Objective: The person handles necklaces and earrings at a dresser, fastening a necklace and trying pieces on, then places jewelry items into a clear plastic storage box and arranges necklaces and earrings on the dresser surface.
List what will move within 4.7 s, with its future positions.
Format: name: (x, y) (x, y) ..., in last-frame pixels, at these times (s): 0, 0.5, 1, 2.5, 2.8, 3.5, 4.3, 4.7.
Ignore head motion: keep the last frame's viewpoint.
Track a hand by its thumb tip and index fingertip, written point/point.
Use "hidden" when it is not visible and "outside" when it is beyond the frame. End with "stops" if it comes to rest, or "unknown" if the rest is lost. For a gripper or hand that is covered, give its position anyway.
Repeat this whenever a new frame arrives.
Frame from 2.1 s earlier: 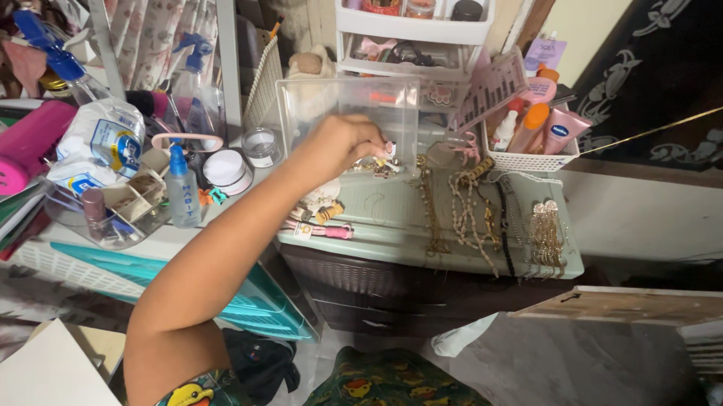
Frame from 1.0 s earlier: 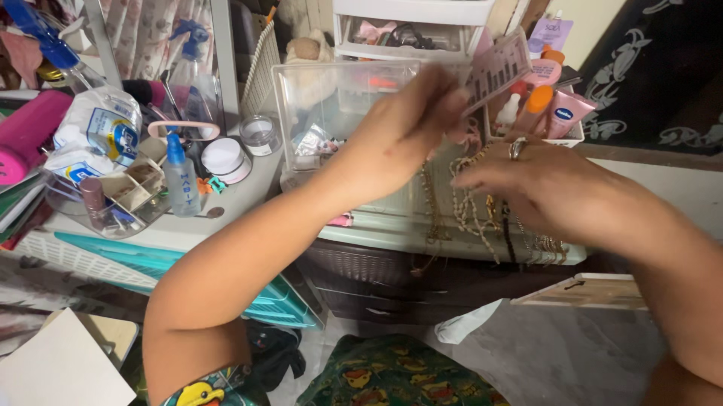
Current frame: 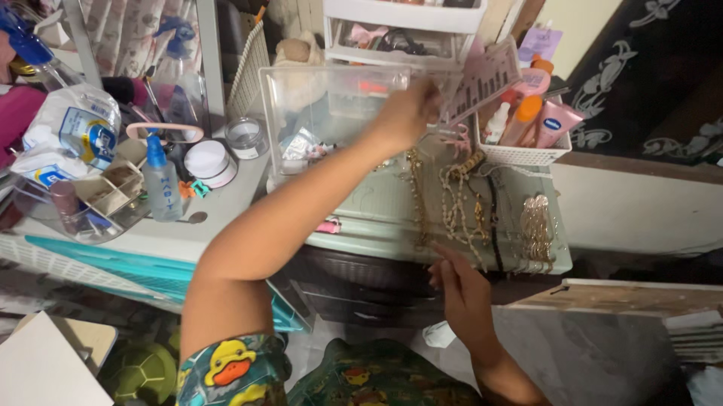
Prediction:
thin gold chain necklace: (417, 192) (423, 210) (425, 211) (410, 216) stops
small white earring card with pink studs: (321, 151) (321, 151) (321, 151) (334, 131) (319, 133) (304, 217) (301, 234) (302, 227)
small white earring card with pink studs: (337, 150) (337, 150) (337, 150) (337, 150) (337, 150) (337, 150) (338, 147) (330, 129)
left hand: (436, 101)/(434, 96) (435, 146)/(436, 138) (432, 139)/(429, 131) (320, 130)/(327, 120) (307, 122)/(316, 118) (276, 197)/(285, 206) (272, 210)/(277, 213) (269, 205)/(279, 206)
right hand: (446, 265)/(437, 247) (439, 261)/(439, 255) (434, 257)/(437, 248) (377, 134)/(374, 132) (361, 107)/(353, 103) (318, 150)/(314, 136) (312, 147)/(311, 139) (292, 133)/(284, 128)

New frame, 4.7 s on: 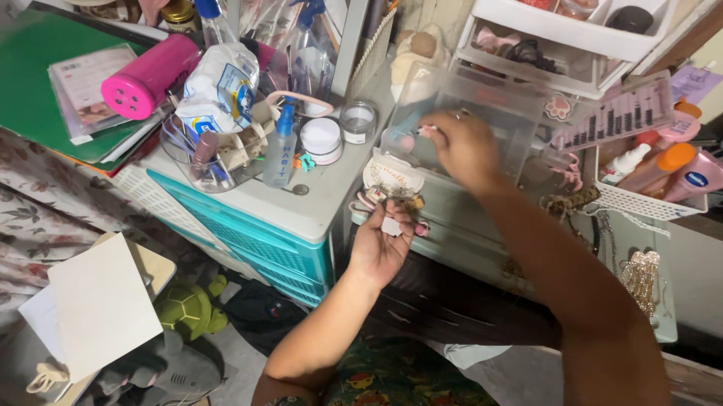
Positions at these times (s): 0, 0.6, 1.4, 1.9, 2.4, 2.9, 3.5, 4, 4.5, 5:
small white earring card with pink studs: (391, 226) (406, 234) (395, 266) (404, 279) (397, 271) (432, 259) (430, 255) (434, 257) (449, 265) (488, 184)
small white earring card with pink studs: (427, 130) (410, 233) (407, 257) (405, 273) (419, 262) (433, 252) (432, 247) (431, 252) (439, 262) (473, 181)
left hand: (380, 200)/(392, 205) (395, 206)/(408, 211) (379, 246)/(415, 241) (380, 250)/(420, 243) (367, 254)/(395, 234) (420, 261)/(423, 251) (422, 266)/(423, 250) (428, 268)/(424, 252) (446, 269)/(444, 258) (475, 190)/(476, 179)
right hand: (428, 136)/(422, 129) (419, 252)/(411, 234) (400, 292)/(399, 281) (406, 301)/(404, 272) (403, 286)/(401, 263) (434, 268)/(442, 256) (442, 264)/(447, 256) (443, 267)/(449, 259) (458, 275)/(464, 261) (547, 175)/(539, 166)

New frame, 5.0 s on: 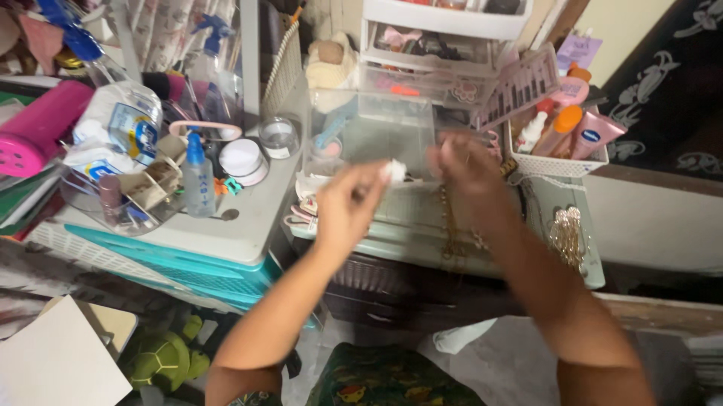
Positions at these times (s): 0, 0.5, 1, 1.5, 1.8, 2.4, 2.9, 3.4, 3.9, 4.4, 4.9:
clear plastic storage box: (371, 138) (372, 134) (370, 143) (362, 161) (362, 167) (366, 172) (366, 172) (366, 172) (362, 169) (356, 165) (350, 141)
small white earring card with pink studs: (394, 171) (376, 192) (366, 185) (379, 154) (388, 135) (406, 94) (384, 102) (369, 108) stops
small white earring card with pink studs: (395, 171) hidden hidden hidden hidden (406, 91) (380, 99) (364, 104) (355, 97) (355, 97) hidden
left hand: (382, 180)/(381, 169) (364, 195)/(375, 185) (354, 185)/(365, 175) (338, 202)/(350, 199) (336, 205)/(351, 203) (401, 93)/(389, 71) (305, 175)/(290, 154) (298, 202)/(284, 186) (334, 213)/(344, 189) (334, 208)/(344, 192) (330, 206)/(337, 197)
right hand: (448, 153)/(442, 146) (442, 115)/(438, 112) (429, 108)/(423, 107) (428, 109)/(429, 109) (429, 119)/(427, 116) (413, 95)/(413, 82) (382, 95)/(377, 94) (381, 101)/(361, 97) (393, 103)/(390, 80) (373, 140)/(374, 131) (357, 179)/(360, 170)

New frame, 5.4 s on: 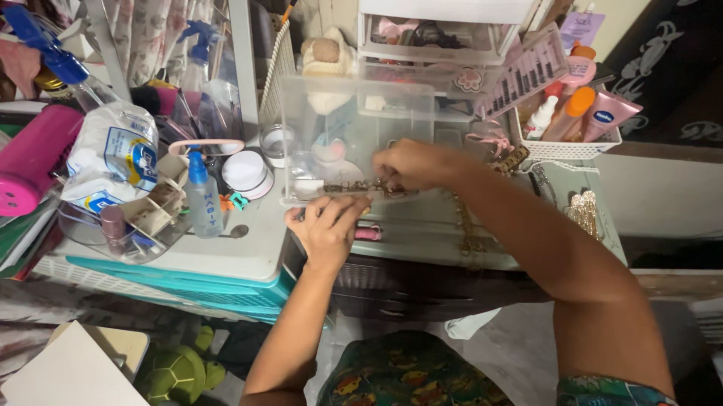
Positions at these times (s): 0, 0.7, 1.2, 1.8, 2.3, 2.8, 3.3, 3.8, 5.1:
clear plastic storage box: (357, 141) (368, 137) (358, 135) (339, 163) (367, 161) (360, 165) (361, 158) (362, 165) (374, 180)
white earring card with dark studs: hidden (406, 155) (420, 193) stops
gold hoop earrings: hidden hidden hidden hidden hidden hidden (420, 169) (429, 190) (436, 157)
left hand: (357, 206)/(366, 198) (361, 205)/(371, 196) (365, 203)/(377, 189) (368, 228)/(376, 212) (379, 231)/(388, 219) (372, 242)/(387, 224) (379, 224)/(376, 209) (428, 194)/(428, 184) (451, 152)/(451, 143)
right hand: (397, 180)/(385, 175) (411, 174)/(401, 142) (459, 133)/(453, 125) (427, 127)/(425, 114) (417, 190)/(409, 187) (416, 188)/(403, 181) (409, 182)/(411, 164) (426, 191)/(426, 172) (431, 221)/(437, 204)

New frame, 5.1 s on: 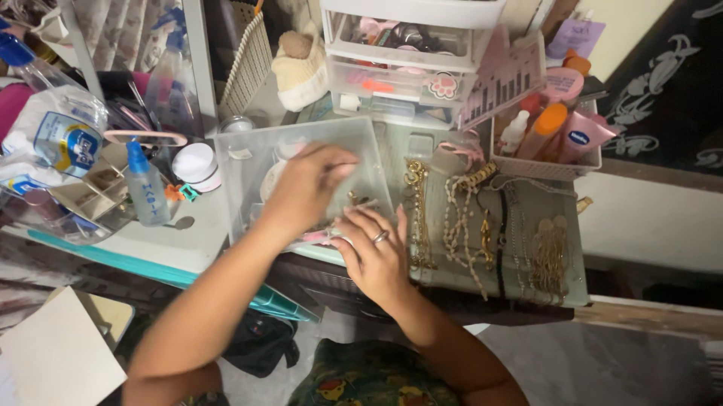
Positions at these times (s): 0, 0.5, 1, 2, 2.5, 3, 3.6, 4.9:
clear plastic storage box: (307, 186) (312, 174) (315, 177) (278, 185) (284, 199) (301, 206) (307, 212) (265, 216)
gold hoop earrings: (337, 171) (423, 168) (403, 193) stops
left hand: (352, 168)/(354, 158) (402, 177)/(406, 166) (333, 232)/(319, 211) (261, 275)/(272, 246) (281, 277)/(290, 255) (297, 276)/(302, 258) (298, 287)/(305, 267) (263, 293)/(274, 273)
right hand: (336, 237)/(340, 220) (346, 240)/(346, 224) (361, 238)/(349, 221) (347, 203)/(329, 207) (387, 164)/(384, 160) (373, 166)/(371, 161) (350, 244)/(335, 233) (383, 156)/(381, 154)

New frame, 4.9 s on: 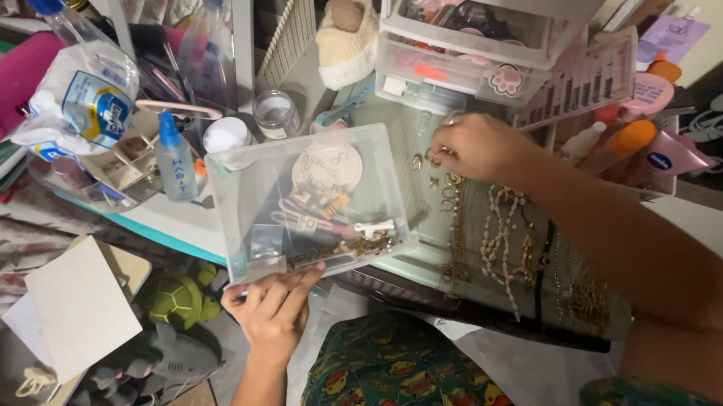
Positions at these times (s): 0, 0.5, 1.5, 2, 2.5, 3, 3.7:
gold earring: (434, 157) (430, 163) (434, 157) (419, 155) stops
right hand: (438, 155)/(436, 151) (436, 166)/(432, 166) (448, 154)/(434, 149) (443, 159)/(430, 156) (442, 165)/(435, 165) (433, 162)/(425, 155) (380, 237)/(372, 233)

